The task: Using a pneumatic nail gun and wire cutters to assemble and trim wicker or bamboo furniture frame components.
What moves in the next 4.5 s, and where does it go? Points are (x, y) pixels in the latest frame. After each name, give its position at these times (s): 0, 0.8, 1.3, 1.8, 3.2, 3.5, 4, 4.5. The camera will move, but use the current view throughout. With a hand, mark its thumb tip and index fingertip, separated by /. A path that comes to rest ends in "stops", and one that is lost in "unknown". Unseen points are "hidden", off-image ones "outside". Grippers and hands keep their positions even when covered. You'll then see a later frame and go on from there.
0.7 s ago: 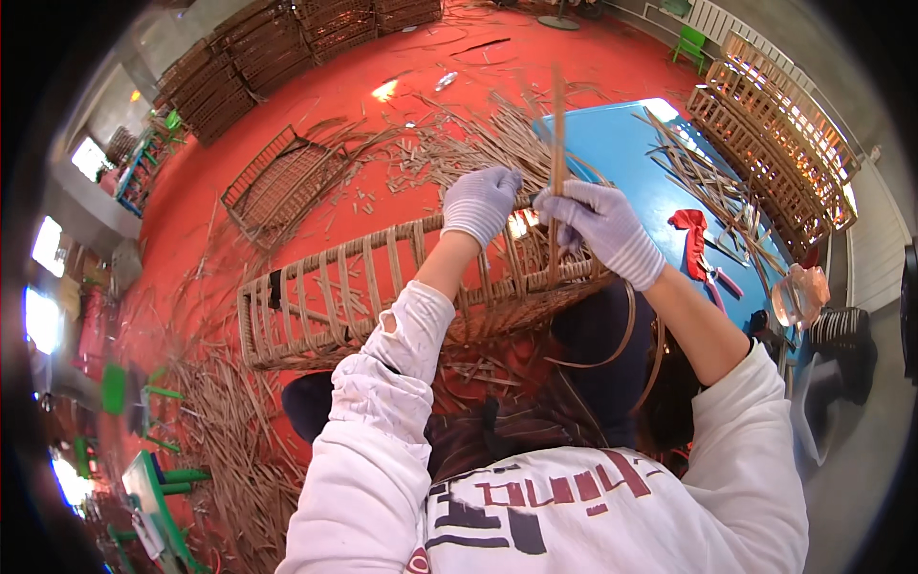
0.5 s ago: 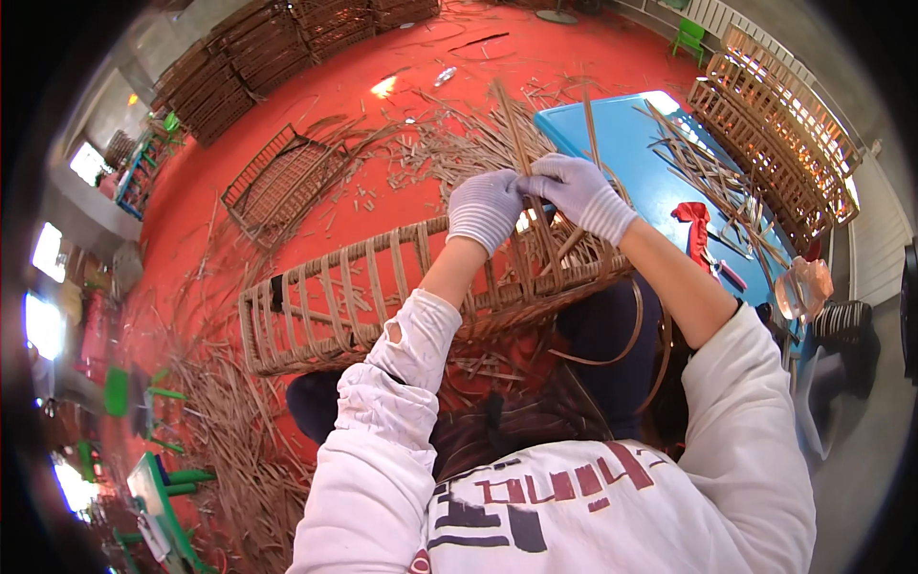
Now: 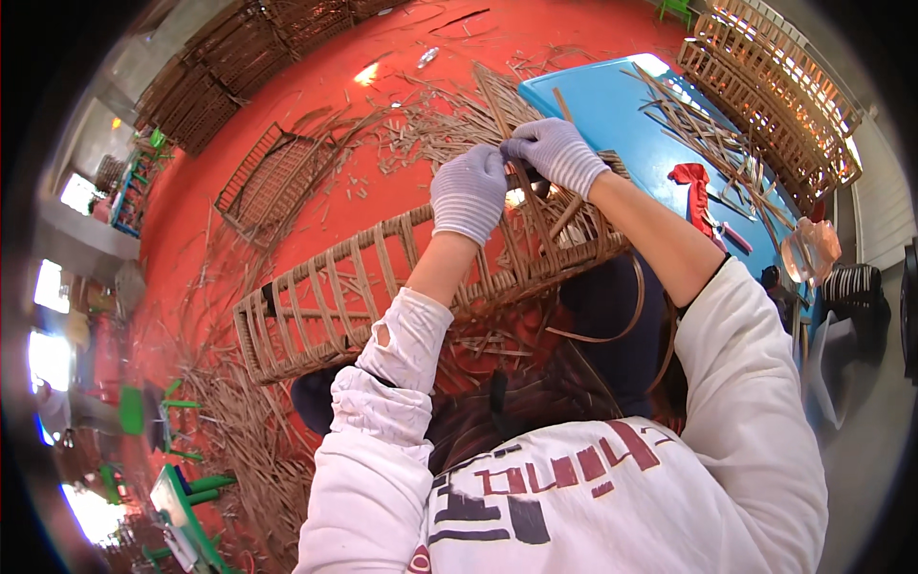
long woven wicker frame: (419, 276) (437, 277) (433, 272) (420, 255) (441, 268) (443, 266) (442, 268) (453, 271)
flat brown wicker strip: (512, 151) (505, 160) (509, 164) (509, 173) (526, 215) (529, 215) (513, 157) (514, 168)
left hand: (496, 156)/(491, 161) (494, 158)/(492, 164) (499, 168)/(507, 160) (529, 190)/(511, 171) (522, 182)/(506, 190) (521, 181)/(507, 189) (514, 180)/(504, 185) (520, 186)/(506, 170)
right hand: (505, 145)/(511, 151) (481, 139)/(498, 145) (484, 134)/(505, 143) (484, 130)/(497, 141) (532, 229)/(519, 219) (555, 210)/(531, 192) (505, 139)/(510, 138) (495, 157)/(515, 159)

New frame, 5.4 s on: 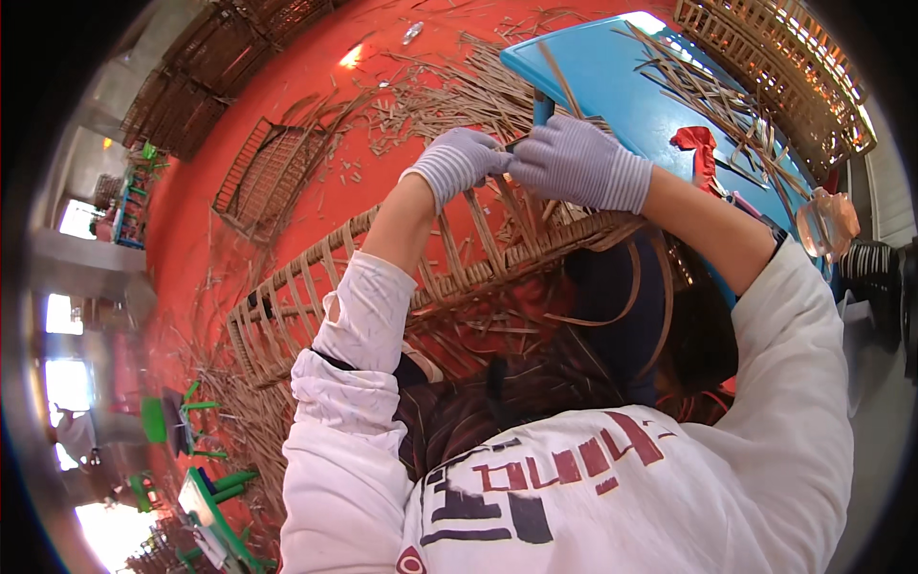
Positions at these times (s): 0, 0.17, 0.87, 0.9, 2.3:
flat brown wicker strip: (509, 189) (510, 190) (505, 147) (506, 147) (511, 159)
left hand: (518, 158)/(498, 172) (518, 158)/(497, 172) (515, 163)/(495, 155) (516, 163)/(495, 156) (507, 139)/(510, 150)
right hand: (536, 181)/(518, 170) (536, 183)/(519, 174) (489, 121)/(503, 120) (488, 123)/(503, 120) (533, 164)/(529, 153)

